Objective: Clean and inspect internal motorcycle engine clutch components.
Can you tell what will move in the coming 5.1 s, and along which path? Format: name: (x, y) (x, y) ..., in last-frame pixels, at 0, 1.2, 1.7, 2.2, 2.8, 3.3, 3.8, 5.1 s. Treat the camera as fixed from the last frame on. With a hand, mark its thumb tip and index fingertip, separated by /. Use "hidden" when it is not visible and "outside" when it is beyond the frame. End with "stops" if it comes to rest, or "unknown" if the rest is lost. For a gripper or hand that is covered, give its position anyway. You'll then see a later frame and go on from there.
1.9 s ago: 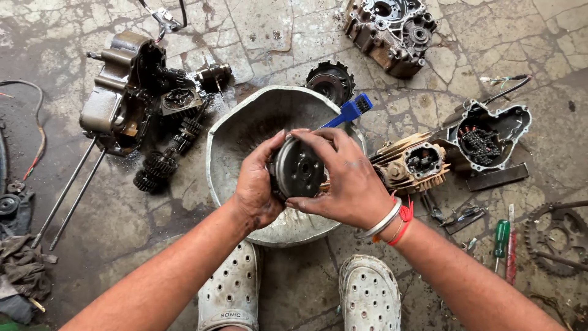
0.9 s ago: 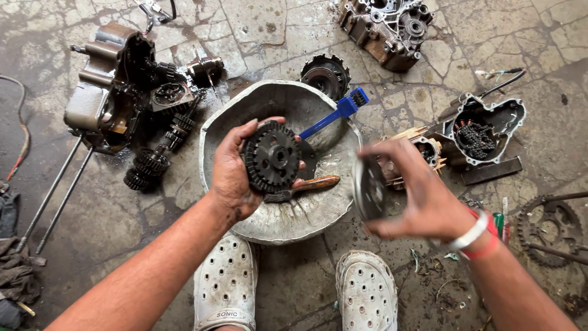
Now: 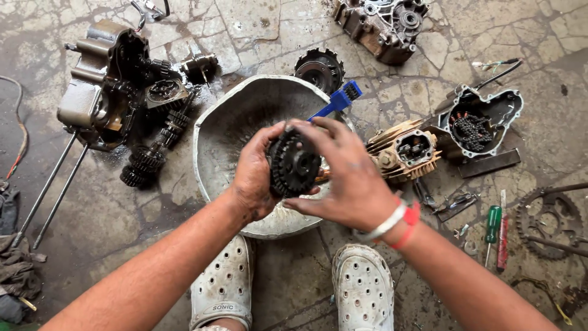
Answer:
splined clutch hub: (294, 164) (288, 157) (296, 162) (299, 163) (274, 150) (289, 159) (292, 156) (293, 163)
black clutch friction ring: (293, 161) (402, 78) (393, 84) stops
toothed steel clutch ring: hidden (286, 157) (294, 162) (299, 163) (323, 158) hidden hidden hidden
black clutch friction ring: hidden hidden hidden hidden (270, 150) (289, 159) (302, 151) (392, 107)
left hand: (276, 126)/(303, 129) (266, 119)/(300, 123) (279, 124)/(303, 135) (285, 125)/(307, 135) (252, 112)/(281, 115) (271, 118)/(296, 131) (277, 114)/(304, 124) (277, 122)/(302, 135)
right hand: (290, 204)/(295, 122) (333, 161)/(343, 95) (293, 197)/(294, 126) (294, 197)/(300, 125) (326, 193)/(323, 125) (290, 197)/(285, 121) (300, 191)/(298, 111) (303, 198)/(293, 121)

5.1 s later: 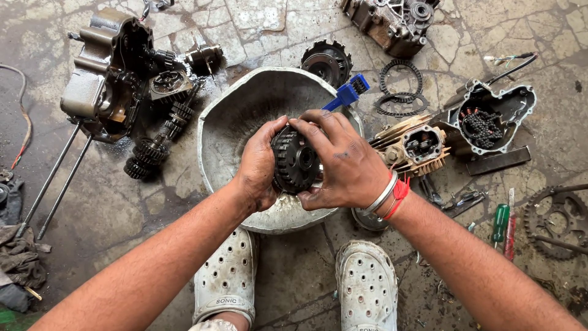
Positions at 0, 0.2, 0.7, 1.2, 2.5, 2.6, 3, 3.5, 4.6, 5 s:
toothed steel clutch ring: (291, 160) (293, 159) (293, 155) (297, 157) (307, 152) stops
black clutch friction ring: hidden hidden hidden hidden (297, 151) (301, 140) (405, 71) (389, 91) stops
left hand: (280, 117)/(305, 130) (281, 115)/(305, 128) (277, 108)/(306, 121) (286, 115)/(309, 123) (275, 101)/(302, 120) (263, 98)/(298, 119) (269, 111)/(307, 120) (280, 110)/(305, 122) (288, 115)/(310, 131) (288, 112)/(313, 129)
right hand: (305, 194)/(296, 116) (305, 195)/(297, 116) (307, 192)/(294, 115) (303, 194)/(301, 116) (286, 194)/(297, 104) (296, 192)/(308, 102) (323, 173)/(328, 90) (305, 194)/(294, 117) (302, 192)/(301, 121) (302, 189)/(303, 121)

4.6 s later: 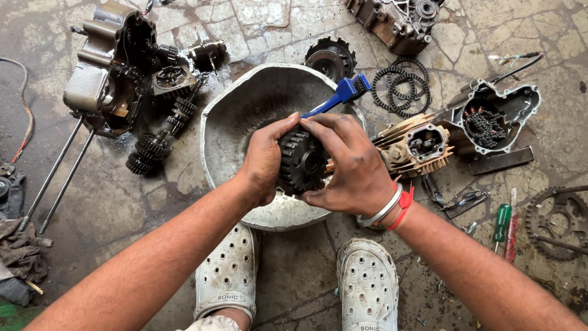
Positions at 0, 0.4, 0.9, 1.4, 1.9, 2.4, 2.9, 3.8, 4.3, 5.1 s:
splined clutch hub: (301, 161) (300, 160) (298, 160) (295, 158) (277, 156) (267, 166) (268, 166) (331, 123) (252, 121) (238, 135)
toothed steel clutch ring: (297, 161) (295, 160) (301, 161) (306, 158) (335, 141) (336, 159) (350, 152) (467, 97) (301, 146) (301, 146)
black clutch friction ring: hidden hidden hidden (304, 159) (333, 143) (335, 161) (327, 171) (363, 85) (354, 92) (354, 92)
orange-handled paintbrush: (328, 168) (328, 168) (328, 168) (328, 168) (328, 168) (328, 168) (328, 168) (328, 168) (328, 168) (289, 170)
left hand: (291, 113)/(312, 129) (291, 110)/(316, 127) (299, 110)/(315, 119) (287, 103)/(312, 127) (275, 140)/(310, 122) (270, 157)/(305, 138) (270, 161)/(306, 141) (357, 105)/(363, 86) (231, 79)/(270, 86) (212, 104)/(253, 100)
right hand: (304, 190)/(305, 119) (304, 187)/(307, 118) (302, 191)/(309, 116) (302, 195)/(311, 112) (326, 179)/(343, 104) (349, 146)/(350, 128) (368, 139)/(368, 128) (495, 100)/(506, 90) (343, 138)/(348, 122) (329, 175)/(330, 147)

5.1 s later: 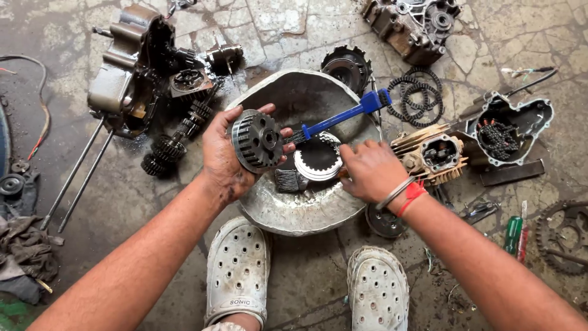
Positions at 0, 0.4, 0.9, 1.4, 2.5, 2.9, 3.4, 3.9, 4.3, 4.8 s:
splined clutch hub: (258, 141) (258, 142) (260, 141) (272, 143) (284, 145) (292, 149) (277, 131) (278, 129) (274, 127) (268, 135)
orange-handled paintbrush: (315, 178) (340, 171) (339, 165) (384, 145) (356, 179) (378, 154) (362, 168) (354, 166) (343, 164) (323, 171)
left hand: (235, 109)/(274, 106) (235, 109)/(273, 108) (239, 110)/(276, 107) (256, 112)/(290, 107) (267, 105)/(301, 110) (275, 101)/(317, 117) (255, 84)/(301, 96) (248, 92)/(291, 92) (246, 89)/(287, 89) (239, 99)/(282, 98)
right hand: (344, 183)/(346, 155) (347, 179)/(353, 158) (327, 171)/(337, 162) (352, 158)/(365, 142) (321, 179)/(315, 161) (330, 153)/(324, 139) (319, 162)/(318, 153) (304, 164)/(305, 157) (303, 170)/(304, 163) (321, 176)/(312, 168)

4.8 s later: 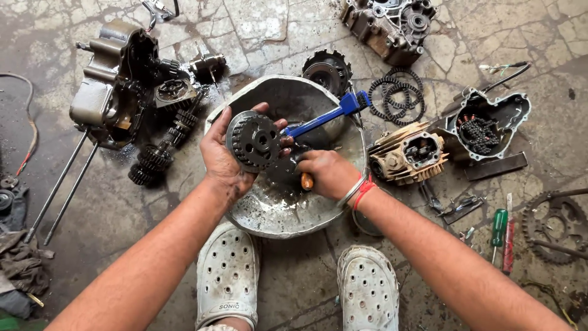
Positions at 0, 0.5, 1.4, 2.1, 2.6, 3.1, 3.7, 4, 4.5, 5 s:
splined clutch hub: (254, 140) (267, 143) (263, 145) (274, 156) (281, 156) (272, 152) (269, 144) (273, 144) (270, 136) (269, 126)
orange-handled paintbrush: (304, 172) (301, 140) (318, 132) (317, 128) (328, 130) (336, 132) (359, 103) (340, 135) (340, 139) (332, 157)
left hand: (224, 106)/(266, 104) (252, 111)/(281, 121) (238, 102)/(279, 111) (265, 104)/(305, 138) (279, 110)/(304, 141) (273, 111)/(297, 133) (277, 151)/(279, 124) (276, 150)/(282, 123) (266, 128)/(274, 112) (256, 103)/(264, 105)
right hand: (309, 179)/(300, 171) (279, 146)/(280, 134) (299, 144)/(301, 134) (310, 131)/(310, 133) (326, 136)/(324, 139) (325, 143)/(328, 135) (336, 110)/(350, 102) (318, 145)/(329, 136) (313, 142)/(323, 132) (304, 155)/(315, 147)

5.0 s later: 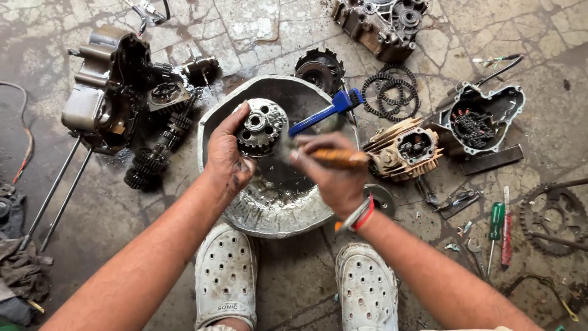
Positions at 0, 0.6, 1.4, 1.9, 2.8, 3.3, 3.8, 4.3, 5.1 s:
splined clutch hub: (260, 127) (265, 137) (278, 127) (270, 139) (264, 145) (257, 150) (258, 155) stops
orange-handled paintbrush: (323, 156) (318, 169) (346, 140) (307, 159) (310, 143) (292, 165) (304, 160) (294, 167) (297, 180)
left hand: (245, 104)/(254, 106) (245, 115)/(251, 111) (241, 111)/(275, 109) (245, 106)/(280, 96) (252, 111)/(259, 111) (239, 121)/(242, 122) (238, 126)/(241, 128) (237, 126)/(249, 129) (235, 126)/(242, 129)
right hand: (295, 155)/(306, 147) (307, 165)/(302, 166) (319, 147)/(328, 140) (278, 164)/(286, 156) (284, 145)/(292, 131) (274, 168)/(274, 154) (284, 159)/(285, 148) (282, 168)/(282, 158) (276, 176)/(276, 163)

